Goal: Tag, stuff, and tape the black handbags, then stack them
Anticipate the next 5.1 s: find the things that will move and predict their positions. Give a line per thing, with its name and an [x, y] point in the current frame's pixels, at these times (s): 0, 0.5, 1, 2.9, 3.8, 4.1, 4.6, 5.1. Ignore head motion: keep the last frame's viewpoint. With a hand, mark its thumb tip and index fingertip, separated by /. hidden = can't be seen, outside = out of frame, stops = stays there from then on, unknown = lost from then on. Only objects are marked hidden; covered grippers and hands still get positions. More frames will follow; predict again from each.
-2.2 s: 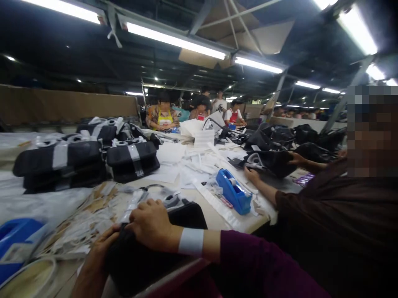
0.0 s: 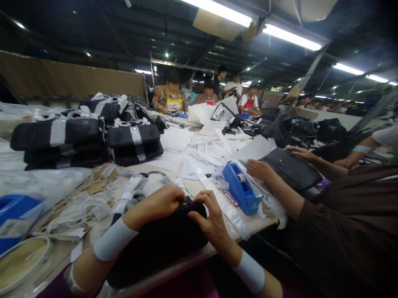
black handbag with wrapped handles: [159, 236] [177, 203] [154, 232] [155, 222] [160, 228] stops
left hand: [177, 204]/[187, 209] [184, 199]/[184, 203] unknown
right hand: [193, 212]/[195, 205] [188, 212]/[194, 200] [197, 216]/[198, 201] [187, 197]/[183, 193] [199, 203]/[198, 191] [201, 205]/[193, 191] [192, 217]/[193, 196] [192, 217]/[193, 198]

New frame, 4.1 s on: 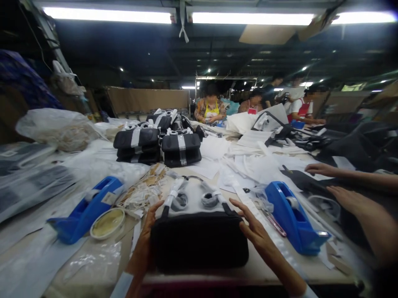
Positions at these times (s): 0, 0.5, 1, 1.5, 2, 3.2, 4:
black handbag with wrapped handles: [199, 232] [198, 231] [199, 232] [201, 232] [202, 232] [200, 230] [205, 223]
left hand: [165, 218]/[163, 203] [169, 228]/[167, 213] [169, 225]/[168, 216] [174, 223]/[172, 225] [178, 218]/[177, 224] [180, 212]/[171, 213] [219, 215]/[208, 211]
right hand: [243, 219]/[233, 203] [231, 229]/[232, 208] [231, 229]/[232, 210] [229, 225]/[227, 222] [227, 217]/[228, 220] [223, 213]/[228, 216] [256, 229]/[253, 223]

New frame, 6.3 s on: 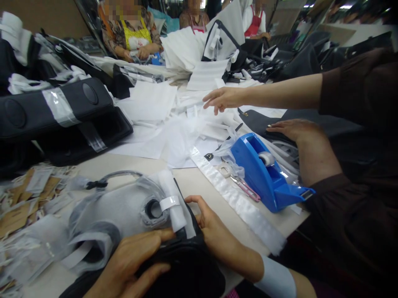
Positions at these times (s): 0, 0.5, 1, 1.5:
black handbag with wrapped handles: [152, 257] [136, 290] [143, 280] [138, 295]
left hand: [164, 266]/[171, 241] [169, 258]/[178, 242] [153, 239]/[157, 242] [147, 245]/[157, 238]
right hand: [183, 237]/[183, 205] [199, 234]/[196, 213] [180, 232]/[175, 225] [178, 242]/[167, 236]

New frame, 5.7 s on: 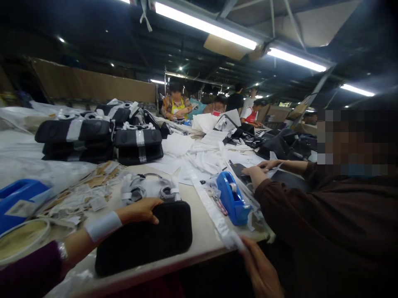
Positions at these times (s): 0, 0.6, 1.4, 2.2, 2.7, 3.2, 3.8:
white wrapping strip: [229, 233] [192, 204] [196, 208] [197, 211] hidden hidden hidden
left hand: [155, 223]/[164, 215] [154, 221]/[162, 213] [155, 220]/[165, 212] [157, 227]/[160, 215] [157, 226]/[160, 215] [157, 225]/[161, 213] [151, 218]/[161, 204]
right hand: [244, 250]/[238, 238] [191, 203]/[189, 204] [196, 204]/[191, 193] [199, 213]/[195, 207] [178, 207]/[179, 205] [182, 201]/[173, 196] [154, 212]/[147, 211]

